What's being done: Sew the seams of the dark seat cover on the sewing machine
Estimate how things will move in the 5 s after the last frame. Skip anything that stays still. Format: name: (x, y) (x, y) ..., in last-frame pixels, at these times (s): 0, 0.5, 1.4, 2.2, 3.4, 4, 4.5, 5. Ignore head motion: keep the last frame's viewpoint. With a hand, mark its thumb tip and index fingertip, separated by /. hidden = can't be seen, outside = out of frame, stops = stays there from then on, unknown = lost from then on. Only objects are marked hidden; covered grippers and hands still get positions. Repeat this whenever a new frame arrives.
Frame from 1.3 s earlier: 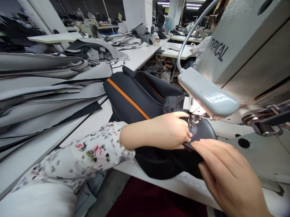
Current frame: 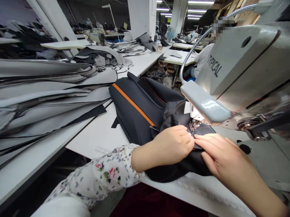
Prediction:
dark seat cover with orange stripe: (153, 118) (152, 118) (153, 123) (134, 160) (135, 168) (126, 167) (125, 169) (126, 166)
left hand: (192, 145)/(188, 145) (196, 146)/(192, 147) (206, 140)/(192, 136) (186, 141)/(192, 142) (187, 141)/(191, 142) (191, 143)/(193, 142) (191, 142)/(197, 138) (194, 140)/(201, 136)
right hand: (206, 148)/(194, 142) (207, 144)/(196, 141) (141, 170)/(143, 163) (207, 148)/(196, 142) (207, 147)/(195, 135) (207, 142)/(196, 131) (207, 138)/(196, 129) (206, 135)/(196, 125)

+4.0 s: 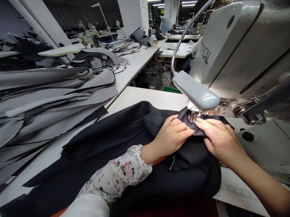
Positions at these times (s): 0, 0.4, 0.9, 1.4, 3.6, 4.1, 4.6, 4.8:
dark seat cover with orange stripe: (129, 162) (129, 163) (130, 161) (130, 161) (135, 154) (136, 154) (136, 153) (136, 151)
left hand: (190, 134)/(193, 133) (191, 134)/(196, 130) (194, 132)/(200, 127) (175, 142)/(175, 117) (203, 149)/(196, 135) (201, 149)/(198, 137) (198, 146)/(198, 135) (197, 147)/(197, 135)
right hand: (207, 132)/(196, 123) (207, 128)/(195, 120) (206, 126)/(196, 116) (181, 173)/(174, 171) unknown

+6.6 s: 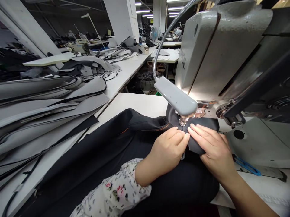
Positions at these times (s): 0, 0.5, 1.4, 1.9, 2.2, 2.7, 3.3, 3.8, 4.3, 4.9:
dark seat cover with orange stripe: (125, 162) (126, 158) (125, 160) (120, 174) (117, 192) (122, 185) (161, 142) (172, 141) (171, 140) (184, 141)
left hand: (185, 140)/(191, 136) (188, 139)/(193, 137) (185, 139)/(188, 141) (187, 146)/(190, 139) (186, 212)/(191, 176) (147, 206)/(159, 181) (118, 102)/(124, 104) (172, 147)/(168, 148) (169, 143)/(177, 135) (174, 142)/(177, 128)
right hand: (207, 146)/(189, 131) (200, 132)/(189, 123) (196, 128)/(188, 119) (194, 128)/(188, 118) (193, 126)/(187, 116) (188, 124)/(187, 116) (207, 152)/(189, 138) (183, 154)/(186, 161) (188, 132)/(190, 138) (197, 131)/(198, 137)

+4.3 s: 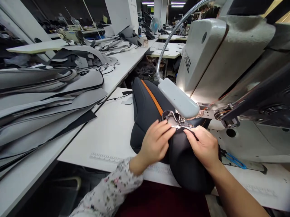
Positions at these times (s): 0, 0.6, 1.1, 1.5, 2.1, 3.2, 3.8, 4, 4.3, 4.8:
dark seat cover with orange stripe: (170, 137) (181, 138) (181, 140) (181, 140) (182, 139) (178, 135) (178, 136) (179, 137) (176, 137) (173, 133)
left hand: (168, 140)/(176, 133) (172, 139)/(176, 126) (173, 136)/(180, 131) (172, 138)/(178, 132) (172, 137)/(179, 132) (175, 139)/(175, 141) (174, 140)/(174, 143) (174, 141)/(175, 143) (166, 135)/(175, 133) (174, 125)/(175, 128)
right hand: (186, 130)/(187, 136) (194, 129)/(195, 134) (190, 131)/(188, 127) (187, 137)/(186, 131) (189, 130)/(190, 125) (184, 128)/(181, 127) (183, 130)/(180, 131) (185, 128)/(184, 129) (183, 129)/(179, 128) (182, 127)/(178, 123)

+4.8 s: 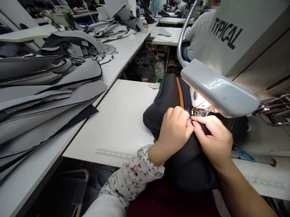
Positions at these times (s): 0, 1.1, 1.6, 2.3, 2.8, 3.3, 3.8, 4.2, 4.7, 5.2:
left hand: (186, 120)/(187, 123) (179, 117)/(178, 119) (178, 116)/(176, 119) (185, 130)/(187, 129) (180, 130)/(188, 127) (185, 124)/(186, 123) (184, 125)/(186, 122) (183, 124)/(185, 121) stops
right hand: (196, 123)/(191, 119) (185, 123)/(181, 121) (186, 128)/(181, 120) (196, 127)/(193, 123) (198, 129)/(192, 125) (194, 125)/(193, 121) (191, 125)/(189, 123) stops

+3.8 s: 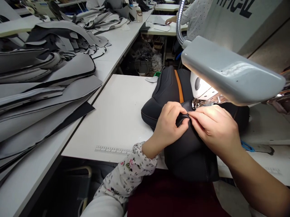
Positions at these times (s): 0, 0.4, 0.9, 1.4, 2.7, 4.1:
dark seat cover with orange stripe: (187, 124) (186, 123) (186, 124) (185, 123) (185, 124) (192, 128)
left hand: (185, 118)/(187, 116) (184, 117)/(186, 114) (184, 117)/(186, 114) (184, 116)/(186, 115) (186, 118)/(188, 114) (179, 126)/(188, 120)
right hand: (193, 118)/(190, 116) (193, 119)/(189, 115) (193, 118)/(189, 115) (193, 118)/(189, 117) (197, 126)/(200, 121) (203, 116)/(198, 111)

